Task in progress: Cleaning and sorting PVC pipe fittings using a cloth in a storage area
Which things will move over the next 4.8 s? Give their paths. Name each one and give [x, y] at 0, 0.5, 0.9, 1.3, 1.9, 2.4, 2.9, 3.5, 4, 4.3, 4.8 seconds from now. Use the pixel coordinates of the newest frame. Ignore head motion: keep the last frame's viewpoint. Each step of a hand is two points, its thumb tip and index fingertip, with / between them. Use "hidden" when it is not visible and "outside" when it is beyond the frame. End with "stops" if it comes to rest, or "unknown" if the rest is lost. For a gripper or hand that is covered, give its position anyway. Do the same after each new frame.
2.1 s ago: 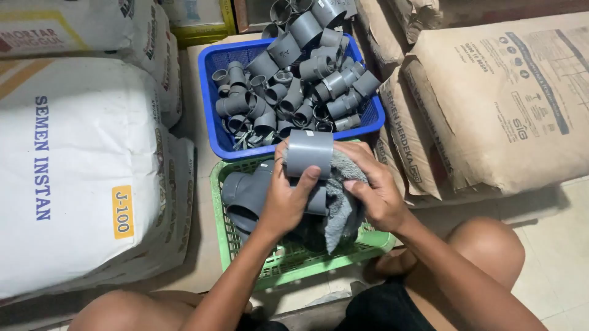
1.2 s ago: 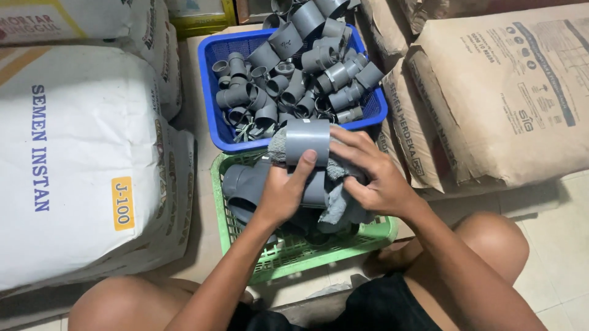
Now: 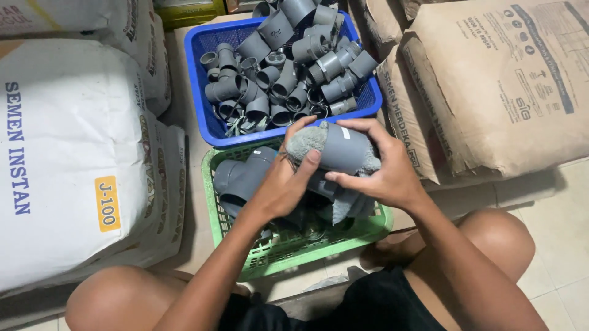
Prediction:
tied bunch of gray PVC couplings: [341, 156] [337, 157] [335, 157] [344, 148] [343, 145] [344, 133] [325, 148] [317, 150] [286, 141] [298, 132] [322, 139]
gray-green cloth: [354, 179] [311, 145] [275, 126] [238, 115] [307, 140] [217, 96] [321, 111] [353, 111] [403, 108] [343, 140] [358, 119]
left hand: [319, 149]/[316, 117] [296, 129]/[298, 129] [217, 95]/[230, 101] [135, 86]/[149, 98] [297, 166]/[303, 115] [207, 109]/[175, 89] [329, 166]/[316, 118] [312, 144]/[316, 121] [250, 108]/[266, 94] [295, 109]/[279, 89] [334, 129]/[315, 103]
right hand: [331, 182]/[339, 123] [330, 182]/[338, 128] [325, 180]/[337, 124] [337, 165]/[350, 112] [335, 165]/[343, 109] [338, 154]/[355, 97] [320, 171]/[339, 91] [342, 147]/[338, 93] [464, 90]/[444, 75] [312, 159]/[319, 107] [385, 120]/[378, 74]

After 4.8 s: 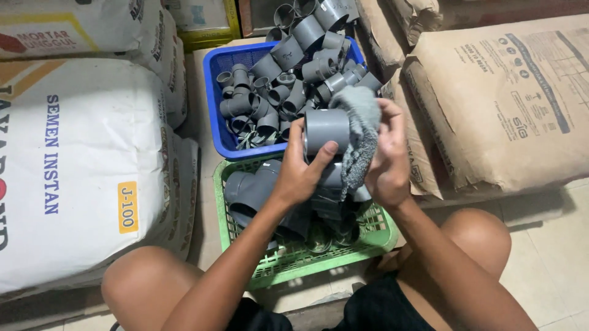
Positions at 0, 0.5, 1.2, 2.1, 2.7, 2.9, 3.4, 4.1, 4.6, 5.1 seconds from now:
tied bunch of gray PVC couplings: [328, 152] [304, 154] [309, 154] [312, 153] [318, 159] [307, 152] [305, 152] [307, 153] [279, 145] [264, 141]
gray-green cloth: [359, 133] [330, 154] [349, 157] [351, 158] [353, 164] [344, 152] [338, 156] [349, 150] [324, 134] [307, 133]
left hand: [338, 143]/[321, 120] [317, 143]/[306, 121] [314, 136]/[312, 125] [323, 140]/[312, 126] [335, 147]/[321, 128] [316, 135]/[309, 125] [320, 143]/[307, 131] [316, 137]/[305, 122] [267, 112]/[268, 107] [239, 101]/[242, 100]
right hand: [383, 134]/[377, 94] [336, 162]/[324, 145] [337, 168]/[342, 130] [342, 165]/[354, 105] [341, 153]/[336, 129] [351, 137]/[343, 104] [349, 150]/[332, 140] [348, 165]/[344, 133] [326, 186]/[327, 127] [320, 181]/[311, 130]

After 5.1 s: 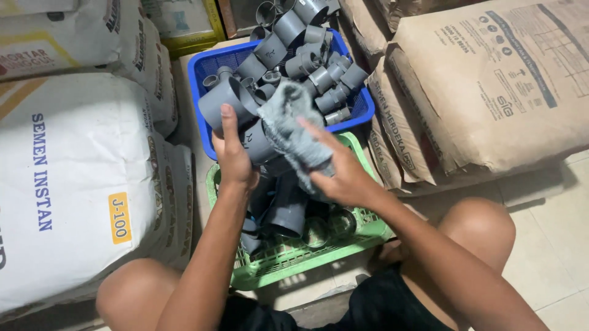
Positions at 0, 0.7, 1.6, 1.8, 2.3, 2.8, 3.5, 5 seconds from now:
tied bunch of gray PVC couplings: [254, 140] [251, 136] [233, 131] [243, 131] [237, 134] [246, 137] [306, 123] [278, 115]
gray-green cloth: [294, 129] [299, 135] [334, 181] [335, 131] [299, 142] [319, 123] [331, 88] [318, 99]
left hand: [224, 101]/[230, 101] [219, 101]/[219, 101] [145, 101]/[177, 90] [172, 96]/[194, 88] [187, 107]/[198, 101] [199, 100]/[204, 107] [263, 120]/[272, 99] [295, 120]/[254, 91]
right hand: [311, 175]/[299, 126] [307, 187]/[301, 136] [337, 198]/[340, 179] [348, 150]/[348, 103] [311, 188]/[302, 146] [331, 143]/[323, 103] [311, 148]/[331, 102] [310, 137]/[307, 132]

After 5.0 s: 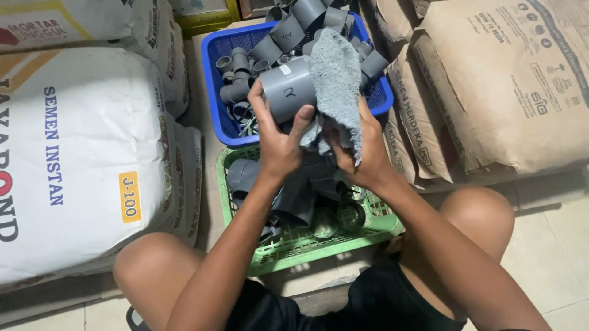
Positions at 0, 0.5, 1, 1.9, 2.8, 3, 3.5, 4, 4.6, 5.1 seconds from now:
tied bunch of gray PVC couplings: [293, 103] [249, 101] [240, 109] [249, 116] [261, 115] [228, 115] [197, 109] [255, 121] [272, 121] [262, 127]
gray-green cloth: [337, 87] [316, 128] [348, 175] [309, 141] [310, 110] [323, 138] [363, 86] [374, 81] [322, 118] [338, 169]
left hand: [311, 108]/[269, 76] [223, 78]/[195, 60] [184, 81]/[163, 65] [234, 93]/[188, 80] [262, 110]/[216, 90] [180, 99]/[168, 84] [135, 107]/[130, 77] [221, 108]/[215, 85] [265, 118]/[237, 91] [241, 96]/[223, 78]
right hand: [325, 127]/[322, 122] [330, 178]/[320, 140] [353, 191]/[346, 171] [327, 181]/[311, 141] [325, 165]/[309, 117] [351, 157]/[329, 127] [372, 110]/[378, 63] [389, 116]/[412, 54] [334, 170]/[323, 110] [357, 178]/[333, 151]

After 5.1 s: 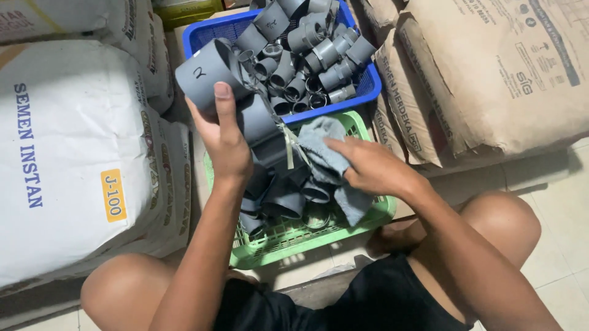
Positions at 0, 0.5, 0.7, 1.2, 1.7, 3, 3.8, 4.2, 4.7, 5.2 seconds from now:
tied bunch of gray PVC couplings: [252, 118] [313, 120] [322, 128] [319, 132] [308, 127] [247, 105] [309, 98] [306, 120] [264, 132] [264, 126]
gray-green cloth: [331, 161] [355, 106] [366, 112] [362, 93] [375, 64] [335, 150] [360, 119] [353, 114] [311, 148] [311, 146]
left hand: [228, 85]/[209, 67] [287, 108]/[273, 80] [280, 107]/[280, 82] [300, 125]/[297, 109] [314, 110]/[294, 89] [190, 87]/[205, 65] [279, 76]/[297, 65] [304, 125]/[302, 112] [242, 108]/[256, 115] [227, 100]/[245, 96]
right hand: [351, 169]/[326, 142] [306, 185]/[330, 112] [317, 167]/[327, 121] [344, 161]/[342, 122] [390, 107]/[371, 88] [344, 155]/[322, 113] [337, 155]/[371, 68] [323, 120]/[356, 70] [313, 164]/[305, 128] [311, 165]/[306, 122]

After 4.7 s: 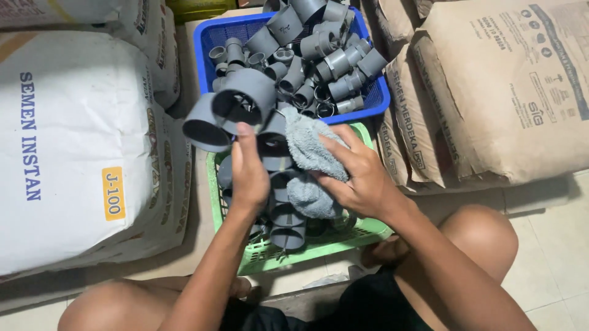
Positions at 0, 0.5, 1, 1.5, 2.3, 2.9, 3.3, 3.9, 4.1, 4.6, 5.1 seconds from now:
tied bunch of gray PVC couplings: [265, 138] [266, 133] [254, 137] [240, 137] [239, 137] [233, 131] [291, 139] [292, 134] [312, 132] [313, 129] [284, 146]
gray-green cloth: [313, 158] [314, 156] [341, 162] [308, 181] [332, 151] [316, 201] [360, 119] [361, 116] [365, 120] [368, 119] [349, 130]
left hand: [245, 113]/[258, 119] [230, 106]/[248, 99] [188, 101]/[227, 92] [163, 117]/[205, 94] [161, 121]/[196, 98] [159, 104]/[187, 95] [267, 115]/[277, 108] [279, 120]/[293, 127] [310, 140]/[316, 157] [275, 128]/[298, 112] [217, 110]/[267, 87]
right hand: [314, 175]/[308, 137] [312, 175]/[310, 131] [345, 178]/[331, 128] [332, 217]/[310, 173] [351, 185]/[333, 126] [317, 241]/[280, 205] [374, 150]/[389, 81] [371, 134]/[389, 84] [337, 157]/[385, 97] [345, 152]/[362, 91] [349, 143]/[354, 87]

